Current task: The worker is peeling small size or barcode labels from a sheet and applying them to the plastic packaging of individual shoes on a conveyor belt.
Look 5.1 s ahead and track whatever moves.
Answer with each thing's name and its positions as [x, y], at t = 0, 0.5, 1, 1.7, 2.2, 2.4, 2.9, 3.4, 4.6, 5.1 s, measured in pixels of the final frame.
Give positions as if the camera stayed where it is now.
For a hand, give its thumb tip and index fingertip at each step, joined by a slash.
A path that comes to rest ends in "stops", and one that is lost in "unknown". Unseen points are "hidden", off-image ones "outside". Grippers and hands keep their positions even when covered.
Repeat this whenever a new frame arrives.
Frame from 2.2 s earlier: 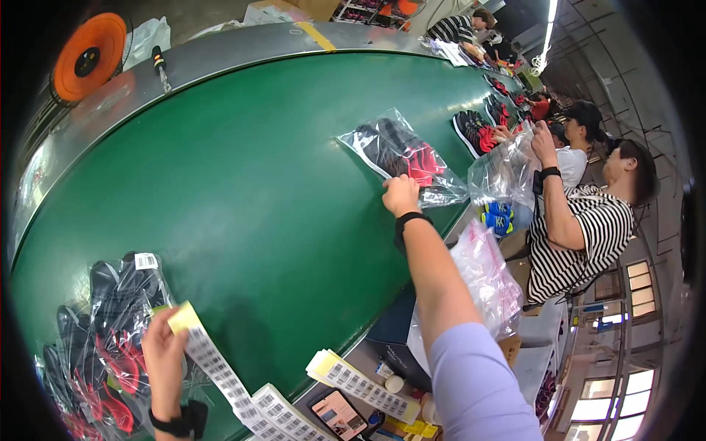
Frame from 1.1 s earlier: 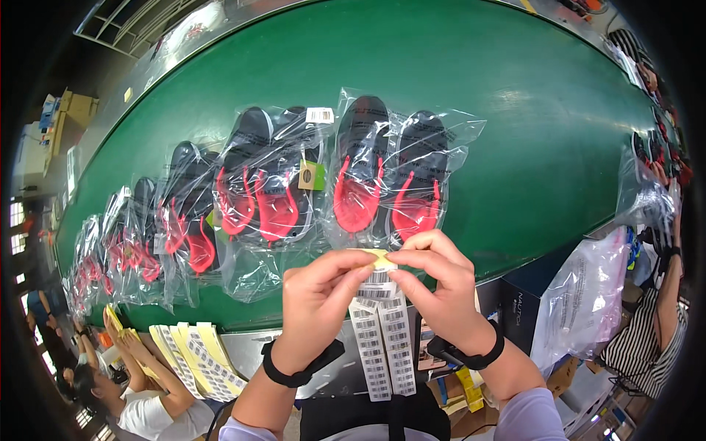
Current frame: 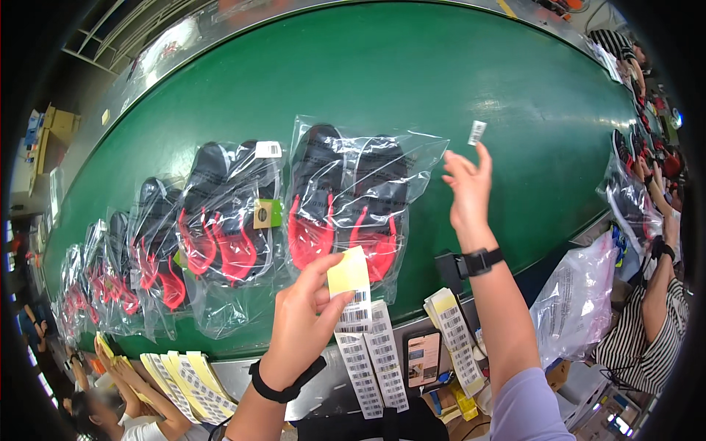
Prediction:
bagged pair of black and red shoes: [347, 204] [347, 204] [345, 207] [302, 211] stops
bagged pair of black and red shoes: hidden [599, 146] [599, 146] [548, 145] [423, 192] [423, 192] [423, 192] [413, 190] [417, 190] [409, 188]
barcode label strip with yellow backing: [352, 300] [358, 301] [429, 279] [364, 278] [382, 299] [387, 304] [393, 275] [440, 242] [425, 244] [360, 385]
small white barcode label: [477, 132] [460, 150] [428, 156] [370, 132] stops
small white barcode label: hidden hidden hidden hidden hidden [387, 295] [512, 124] [502, 142] [467, 158] [476, 146]
left hand: [344, 298]/[336, 261] [353, 296]/[343, 260] [426, 265]/[426, 235] [355, 270]/[352, 249] [374, 296]/[376, 277] [376, 299]/[378, 282] [389, 283]/[380, 245] [454, 214]/[450, 189] [426, 227]/[426, 207] [346, 375]/[344, 354]
right hand: [452, 156]/[472, 144] [464, 156]/[467, 151] [434, 153]/[440, 142] [535, 161]/[532, 156] [397, 288]/[396, 275] [402, 291]/[405, 283] [497, 151]/[508, 139] [484, 172]/[500, 151] [483, 185]/[495, 169] [424, 225]/[443, 186]

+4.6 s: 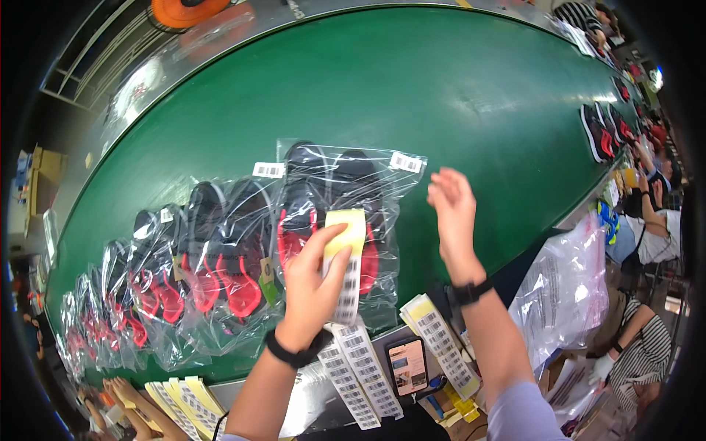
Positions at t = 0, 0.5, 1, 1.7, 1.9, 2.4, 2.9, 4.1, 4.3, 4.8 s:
barcode label strip with yellow backing: [346, 273] [304, 410] [251, 424] [245, 397] [242, 398] [258, 422] outside [363, 409] [357, 406] [352, 400]
small white barcode label: [406, 163] [398, 150] [395, 142] stops
left hand: [346, 254]/[344, 232] [288, 403]/[286, 382] [225, 423]/[197, 400] [265, 427]/[281, 420] [269, 427]/[280, 422] outside [261, 427]/[248, 390] [349, 386]/[350, 386] stops
right hand: [428, 191]/[443, 169] [355, 249]/[369, 203] outside [268, 422]/[270, 417] [267, 420]/[271, 414] [263, 437]/[261, 428] outside [367, 408]/[365, 411] [361, 403]/[358, 408] [355, 391]/[360, 392]

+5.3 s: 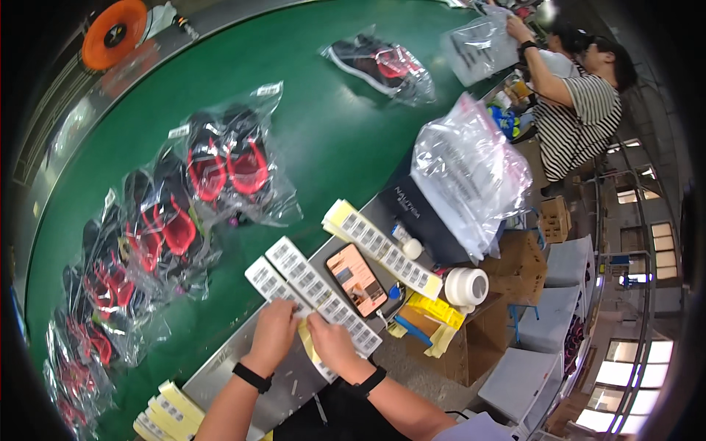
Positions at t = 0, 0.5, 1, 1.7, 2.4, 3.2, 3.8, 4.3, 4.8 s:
bagged pair of black and red shoes: [377, 66] [377, 66] [377, 66] [377, 66] [377, 66] [377, 66] [374, 57] [326, 94] [228, 167]
barcode label strip with yellow backing: [311, 344] [317, 349] [311, 322] [304, 313] [303, 308] [303, 314] stops
small white barcode label: hidden hidden hidden hidden [300, 304] [290, 127] [305, 118] [315, 112] [246, 57]
left hand: [301, 321]/[300, 317] [306, 320]/[304, 312] [276, 270]/[270, 271] [308, 318]/[294, 290] [305, 315]/[290, 292] [314, 318]/[288, 292] [311, 327]/[285, 305] [316, 321]/[292, 296] [318, 314]/[295, 289]
right hand: [311, 325]/[313, 323] [317, 326]/[318, 324] [324, 326]/[326, 323] [321, 305]/[313, 296] [309, 299]/[308, 295] [298, 132]/[296, 134] [358, 65]/[361, 68] [325, 108]/[330, 109] [263, 55]/[266, 57]

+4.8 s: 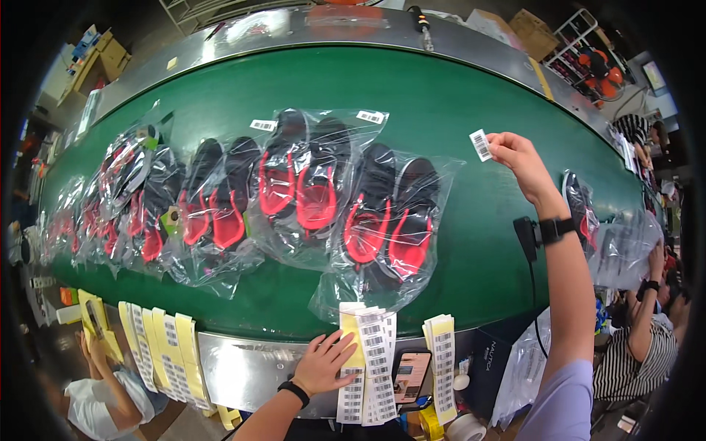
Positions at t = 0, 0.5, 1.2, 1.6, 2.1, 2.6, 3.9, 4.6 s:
bagged pair of black and red shoes: [218, 198] [218, 198] [218, 198] [218, 198] [218, 198] [261, 183] [289, 184] [289, 184]
bagged pair of black and red shoes: [389, 218] [389, 218] [389, 218] [383, 217] [449, 230] stops
small white barcode label: [263, 125] [263, 125] [263, 125] [263, 125] [263, 125] [306, 114] hidden hidden
small white barcode label: [481, 144] [474, 161] [460, 174] [443, 178] [499, 206] stops
right hand: [489, 146]/[489, 150] [443, 176]/[472, 170] [467, 172]/[470, 173] [450, 178]/[452, 175] [242, 244]/[242, 226] [296, 221]/[297, 220] [363, 376]/[361, 369] [360, 378]/[358, 369]

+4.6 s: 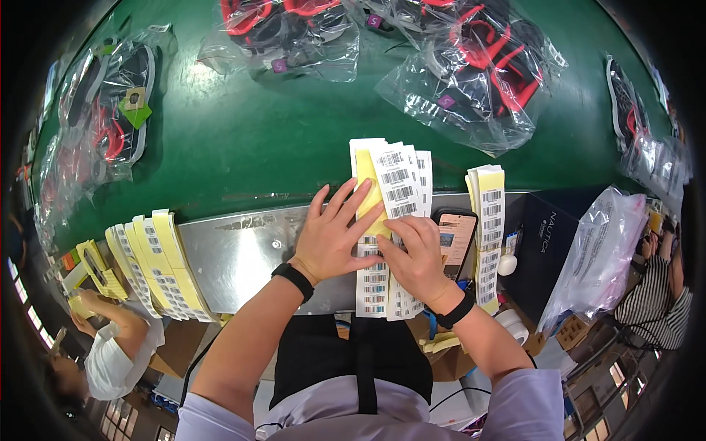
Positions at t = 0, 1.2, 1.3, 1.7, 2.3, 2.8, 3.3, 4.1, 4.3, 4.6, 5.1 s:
bagged pair of black and red shoes: [625, 108] [622, 104] [623, 106] [606, 101] outside [414, 11] [412, 30] [406, 71] stops
small white barcode label: hidden [632, 100] [626, 102] [620, 70] outside hidden outside hidden hidden hidden hidden
left hand: [378, 256]/[383, 205] [354, 273]/[343, 227] [354, 276]/[344, 230] [374, 261]/[370, 220] [381, 254]/[385, 209] [379, 255]/[382, 212] [379, 257]/[380, 213] [370, 267]/[379, 226] [371, 263]/[379, 224] [370, 255]/[379, 223] [369, 256]/[379, 223]
right hand: [389, 252]/[386, 238] [622, 129]/[632, 107] [622, 131]/[626, 104] [615, 110]/[623, 80] outside outside outside [399, 258]/[397, 250] [389, 256]/[389, 243] [390, 253]/[391, 239] [389, 251]/[390, 245]

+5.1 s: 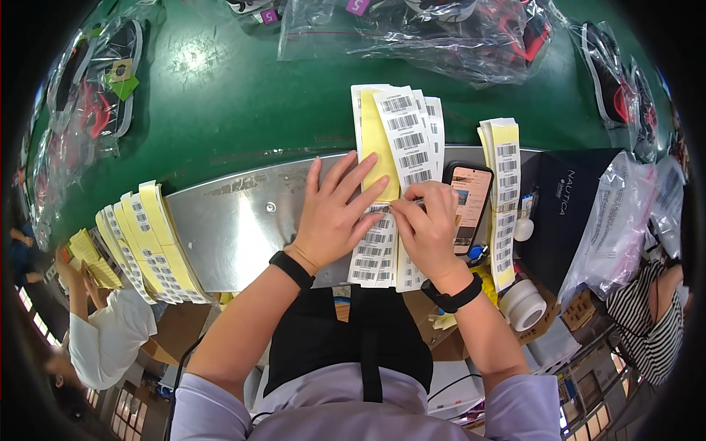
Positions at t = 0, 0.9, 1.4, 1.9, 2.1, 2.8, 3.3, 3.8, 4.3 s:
left hand: [376, 219]/[386, 180] [380, 218]/[396, 183] [377, 243]/[367, 200] [375, 229]/[355, 241] [379, 223]/[370, 234] [381, 217]/[385, 209] [368, 217]/[370, 207] [367, 220]/[370, 208] [373, 229]/[374, 203]
right hand: [399, 211]/[399, 204] [410, 214]/[408, 202] [411, 215]/[412, 206] [416, 236]/[417, 227] [406, 232]/[413, 208] [397, 219]/[395, 208] [394, 217]/[396, 213] [394, 215]/[399, 215] [437, 219]/[443, 210]

